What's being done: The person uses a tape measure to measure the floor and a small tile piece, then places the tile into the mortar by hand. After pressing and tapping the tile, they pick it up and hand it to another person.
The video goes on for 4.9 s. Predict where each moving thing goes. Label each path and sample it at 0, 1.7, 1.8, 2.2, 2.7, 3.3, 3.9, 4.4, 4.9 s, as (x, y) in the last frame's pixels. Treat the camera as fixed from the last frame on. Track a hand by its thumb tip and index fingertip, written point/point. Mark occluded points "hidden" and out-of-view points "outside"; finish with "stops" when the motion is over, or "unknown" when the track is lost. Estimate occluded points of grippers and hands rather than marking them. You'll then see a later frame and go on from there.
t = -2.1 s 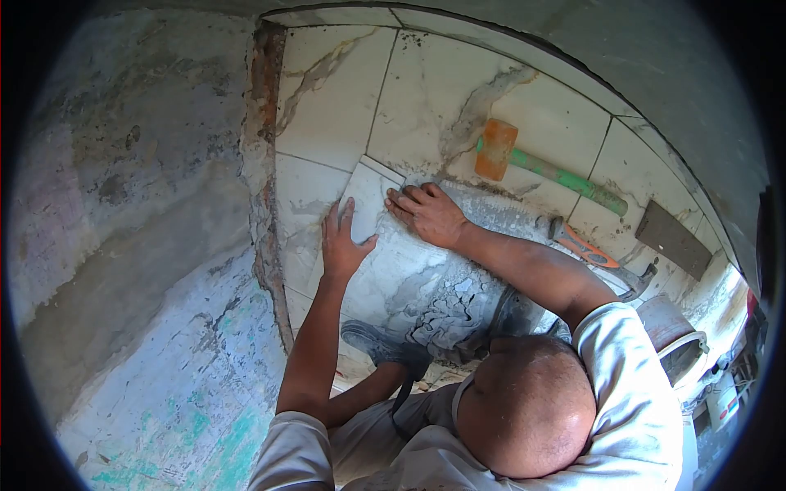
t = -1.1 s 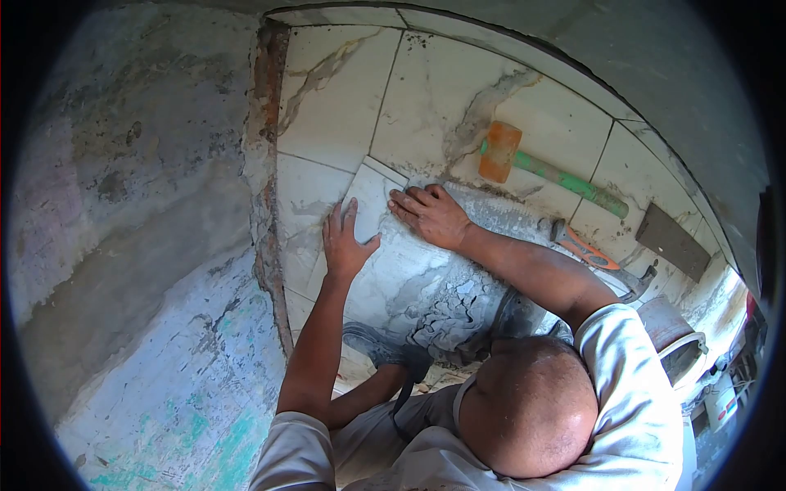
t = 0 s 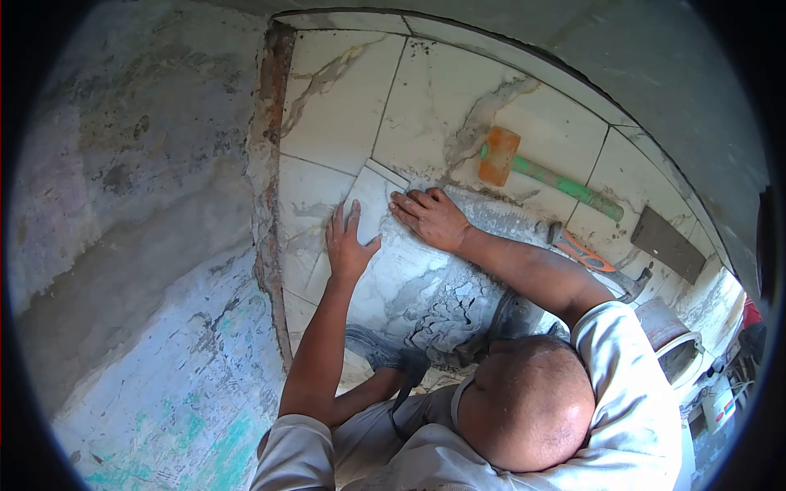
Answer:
white marbled tile piece: (362, 231) (364, 213) (371, 204) (366, 214) (360, 227) (352, 241) stops
short dark pencil: hidden hidden hidden hidden (551, 207) (425, 185) (408, 193) (413, 197) (403, 190)

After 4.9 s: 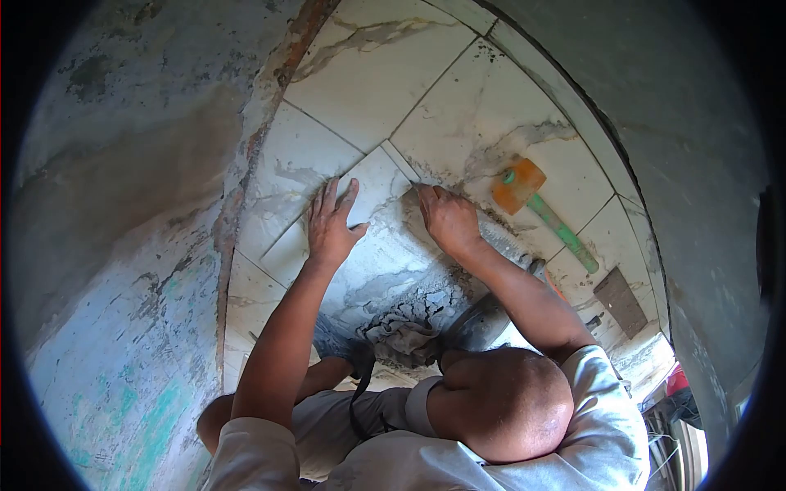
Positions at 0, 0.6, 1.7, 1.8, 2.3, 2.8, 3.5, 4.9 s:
white marbled tile strip: (400, 162) (400, 162) (400, 162) (400, 162) (400, 162) (400, 162) (400, 162) (355, 196)
white marbled tile piece: (343, 220) (342, 220) (339, 222) (340, 222) hidden hidden (341, 223) (403, 281)
short dark pencil: (415, 187) (387, 152) (386, 152) (384, 149) (412, 183) (384, 149) (436, 217) (544, 255)
right hand: (427, 203)/(427, 195) (406, 170)/(403, 165) (400, 159)/(393, 147) (401, 160)/(396, 151) (426, 193)/(427, 188) (400, 161)/(397, 155) (449, 229)/(448, 225) (513, 286)/(522, 271)

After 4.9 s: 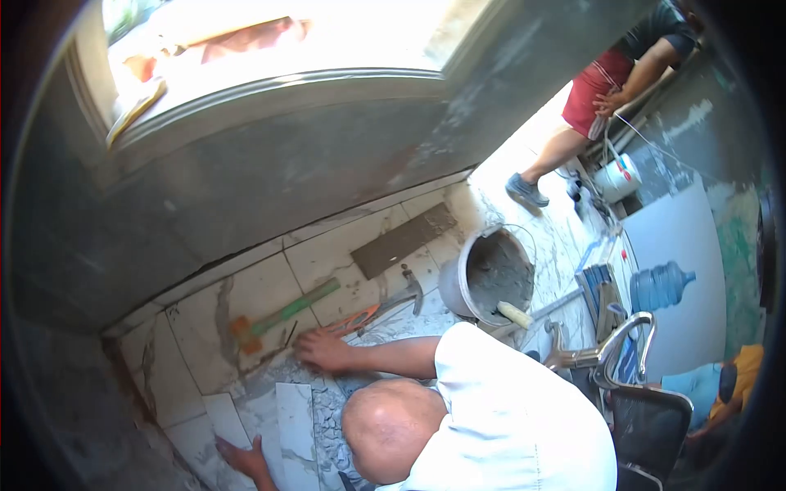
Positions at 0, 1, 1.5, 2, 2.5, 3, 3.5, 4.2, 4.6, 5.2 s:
white marbled tile strip: (230, 432) (219, 463) hidden hidden (662, 254) (633, 164) (748, 196) (739, 155) (710, 112) (697, 79)
left hand: (255, 442)/(218, 438) (254, 486)/(205, 458) unknown
right hand: (309, 364)/(298, 353) (292, 306)/(301, 279) unknown

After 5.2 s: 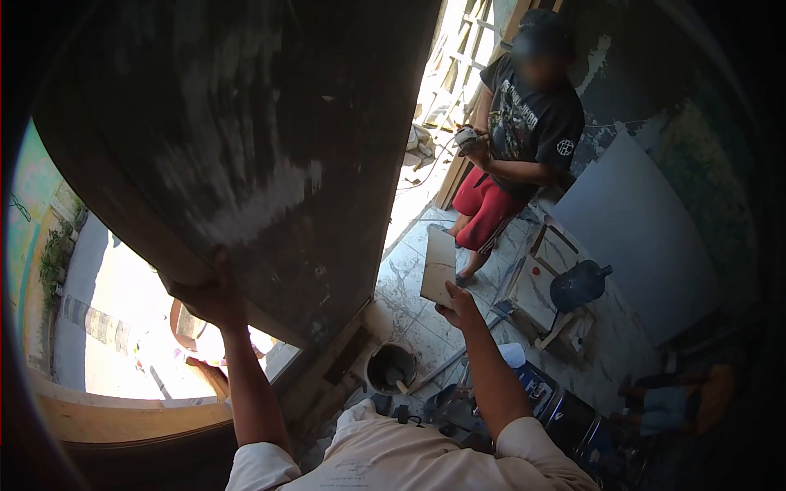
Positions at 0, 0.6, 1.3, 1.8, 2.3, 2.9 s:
white marbled tile strip: (438, 265) (432, 256) (439, 197) hidden hidden hidden
left hand: (222, 248)/(159, 267) (220, 237)/(157, 254) (223, 257)/(153, 272) (216, 261)/(151, 279) (319, 446)/(309, 437) outside
right hand: (447, 281)/(439, 283) (440, 268)/(432, 271) (464, 240)/(460, 242) (440, 408)/(442, 407) (465, 405)/(464, 407) (426, 424)/(432, 425)

